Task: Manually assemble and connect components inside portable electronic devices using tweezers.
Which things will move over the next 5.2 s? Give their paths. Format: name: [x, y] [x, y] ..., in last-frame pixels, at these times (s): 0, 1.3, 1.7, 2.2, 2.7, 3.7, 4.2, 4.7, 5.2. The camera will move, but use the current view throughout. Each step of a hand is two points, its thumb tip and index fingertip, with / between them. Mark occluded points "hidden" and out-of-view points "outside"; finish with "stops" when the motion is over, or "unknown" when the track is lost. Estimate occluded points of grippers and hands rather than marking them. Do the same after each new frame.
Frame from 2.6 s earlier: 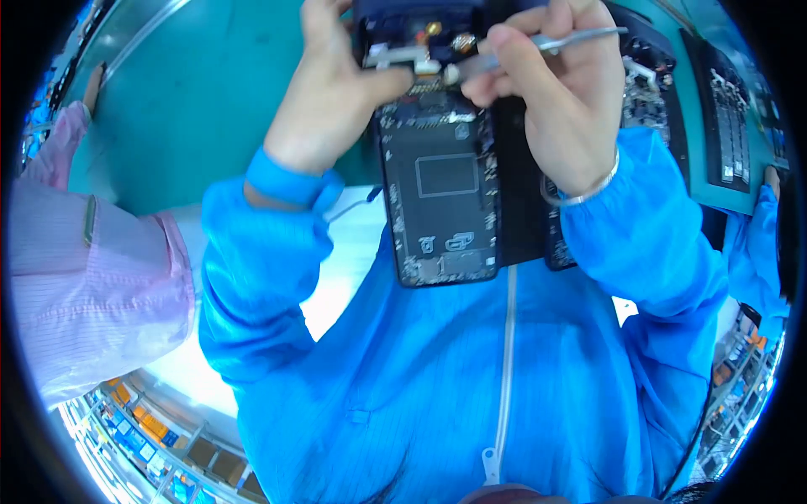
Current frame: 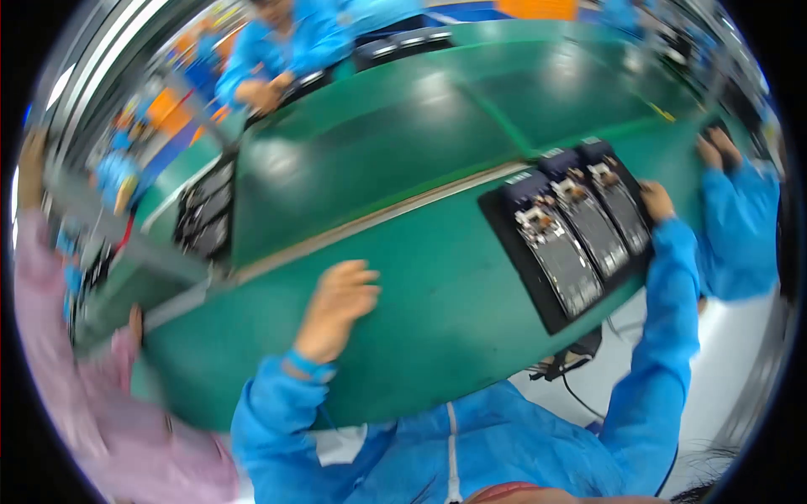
metal tweezers: hidden [474, 343] [452, 321] [458, 321] [467, 318] [489, 304] [491, 304] [492, 313] [483, 304]
black foam tray: [570, 239] [425, 357] [441, 359] stops
open dark blue handheld terminal: [618, 199] [441, 331] [443, 324] [451, 327] [456, 321] [458, 309] [464, 316] [469, 325] [472, 330]
open dark blue handheld terminal: [585, 217] [389, 365] [413, 372] stops
open dark blue handheld terminal: [551, 246] [347, 387] [389, 415] stops
left hand: [371, 299]/[365, 260] [427, 305]/[436, 288] [432, 311]/[439, 301] [439, 308]/[445, 300] [429, 315]/[445, 300] [427, 311]/[445, 283] [436, 315]/[455, 289] [439, 320]/[460, 296] [446, 327]/[472, 307]
right hand: [645, 192]/[638, 180] [498, 347]/[479, 330] [484, 338]/[464, 308] [490, 332]/[469, 311] [492, 327]/[475, 305] [500, 295]/[493, 296] [504, 292]/[498, 297] [511, 304]/[503, 306] [500, 291]/[483, 291]

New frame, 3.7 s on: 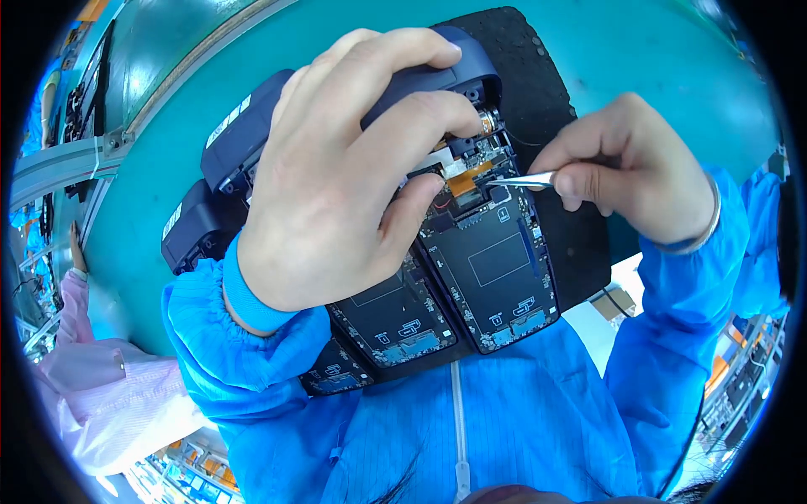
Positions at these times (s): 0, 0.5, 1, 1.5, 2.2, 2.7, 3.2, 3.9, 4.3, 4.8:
metal tweezers: [530, 181] [535, 184] [531, 201] [520, 181] [510, 180] [489, 171] [483, 172] [475, 173] stops
open dark blue handheld terminal: [479, 202] [488, 214] [494, 232] [491, 236] [486, 237] [471, 226] [463, 222] stops
left hand: [401, 170]/[454, 122] [420, 186]/[478, 143] [425, 202]/[488, 166] [438, 224]/[512, 205] [436, 227]/[502, 202] [409, 212]/[465, 178] [403, 205]/[452, 164] [397, 202]/[436, 151] [387, 213]/[419, 159] [379, 210]/[404, 152]
right hand: [557, 176]/[538, 168] [568, 173]/[551, 176] [569, 199]/[555, 197] [557, 166]/[532, 159] [563, 156]/[534, 155] [548, 155]/[514, 146] unknown

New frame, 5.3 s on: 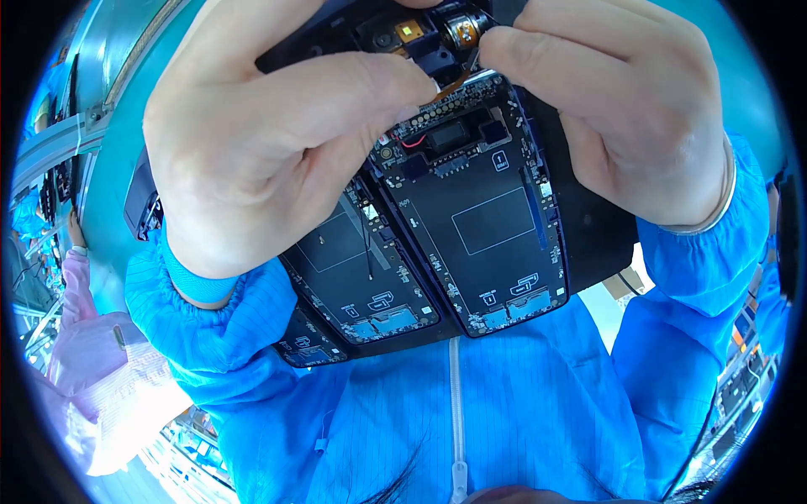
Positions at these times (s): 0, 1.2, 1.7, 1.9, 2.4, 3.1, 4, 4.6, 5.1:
metal tweezers: [469, 81] hidden [606, 41] [585, 37] [575, 39] [668, 128] [405, 213] [344, 188] [363, 169]
open dark blue handheld terminal: [462, 151] [475, 147] [479, 140] [470, 141] [478, 135] [498, 3] stops
open dark blue handheld terminal: [338, 233] [338, 233] [338, 233] [338, 233] [338, 233] [338, 233] [316, 238] [305, 246] [320, 237]
left hand: [363, 146]/[380, 55] [354, 99]/[355, 5] [437, 70]/outside [429, 57]/outside [459, 58]/outside unknown

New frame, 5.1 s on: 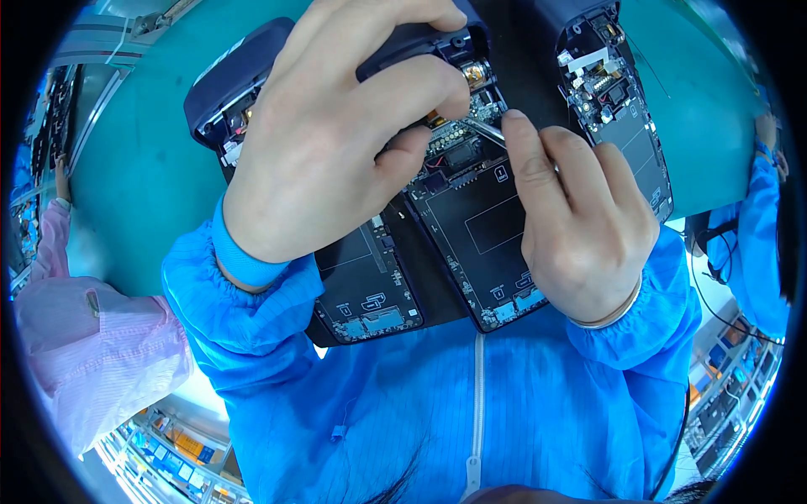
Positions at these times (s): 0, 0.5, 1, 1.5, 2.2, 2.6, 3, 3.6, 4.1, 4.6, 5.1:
metal tweezers: [488, 131] [510, 141] [538, 174] [514, 141] [504, 106] [500, 112] [501, 111] [503, 114] [506, 113] [500, 102] [581, 86]
open dark blue handheld terminal: [464, 170] [469, 163] [473, 171] [479, 165] [473, 175] [472, 180] [472, 178] [474, 179] [484, 178] [469, 175] [487, 166]
left hand: [382, 120]/[426, 107] [389, 120]/[476, 10] [395, 115]/[469, 1] [403, 111]/[486, 12] [412, 121]/[468, 88] [407, 119]/[444, 104] [385, 92]/[425, 76] [406, 114]/[453, 95] [435, 108]/[485, 93] [410, 101]/[449, 90] [419, 88]/[458, 77]
right hand: [550, 180]/[524, 116] [567, 168]/[534, 115] [574, 166]/[553, 163] [546, 137]/[535, 143] [557, 107]/[530, 93] [562, 112]/[534, 99] [567, 106]/[538, 89] [569, 116]/[531, 99] [571, 110]/[545, 89] [521, 97]/[517, 81] [591, 94]/[602, 85]

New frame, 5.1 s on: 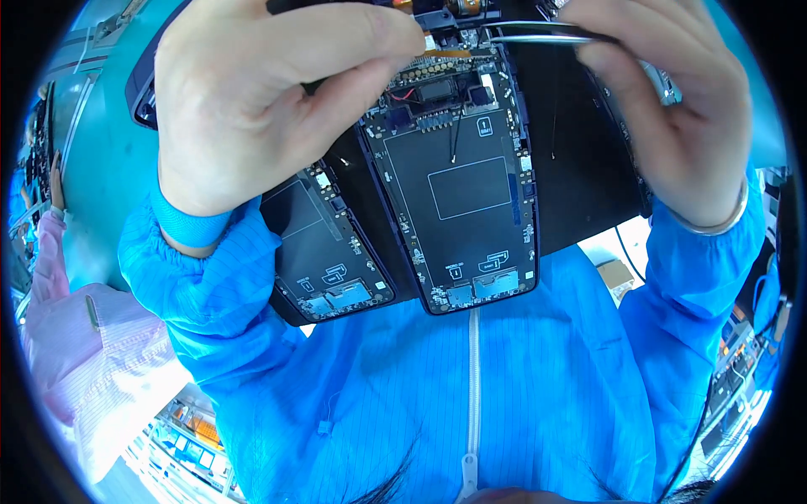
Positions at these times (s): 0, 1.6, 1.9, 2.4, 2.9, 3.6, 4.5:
metal tweezers: [555, 33] [509, 12] [483, 13] [712, 126] [769, 201] [769, 209] [621, 154]
open dark blue handheld terminal: [649, 88] hidden hidden [661, 62] [675, 57] [664, 54] [654, 13]
left hand: [358, 56]/[398, 37] [435, 24]/outside [419, 28]/outside outside unknown
right hand: [567, 42]/[582, 32] outside outside [724, 143]/[713, 99] [743, 220]/[719, 136] [742, 214]/[714, 131] [620, 180]/[616, 120]

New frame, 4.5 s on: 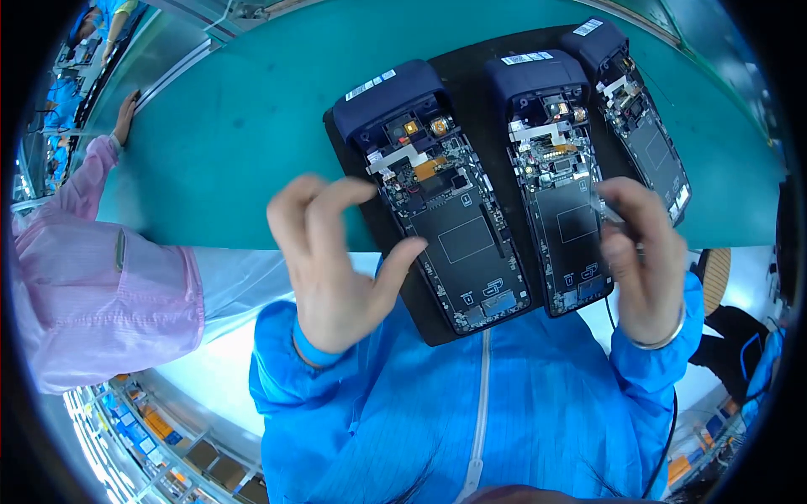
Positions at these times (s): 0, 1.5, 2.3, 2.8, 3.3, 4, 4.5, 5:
metal tweezers: [608, 212] [485, 183] [482, 180] [534, 202] [497, 184] [488, 169] stops
open dark blue handheld terminal: [436, 202] [461, 198] [460, 199] [455, 195] [450, 192] [450, 201] stops
left hand: [407, 231]/[359, 172] [413, 172]/[438, 166] [413, 172]/[436, 168] [410, 165]/[443, 87] [409, 156]/[460, 93] [428, 178]/[443, 166] [430, 185]/[446, 167] [428, 187]/[442, 166]
right hand: [607, 229]/[605, 190] [530, 220]/[506, 169] [533, 215]/[501, 169] [556, 201]/[551, 195] [522, 178]/[518, 186] [528, 168]/[512, 147] stops

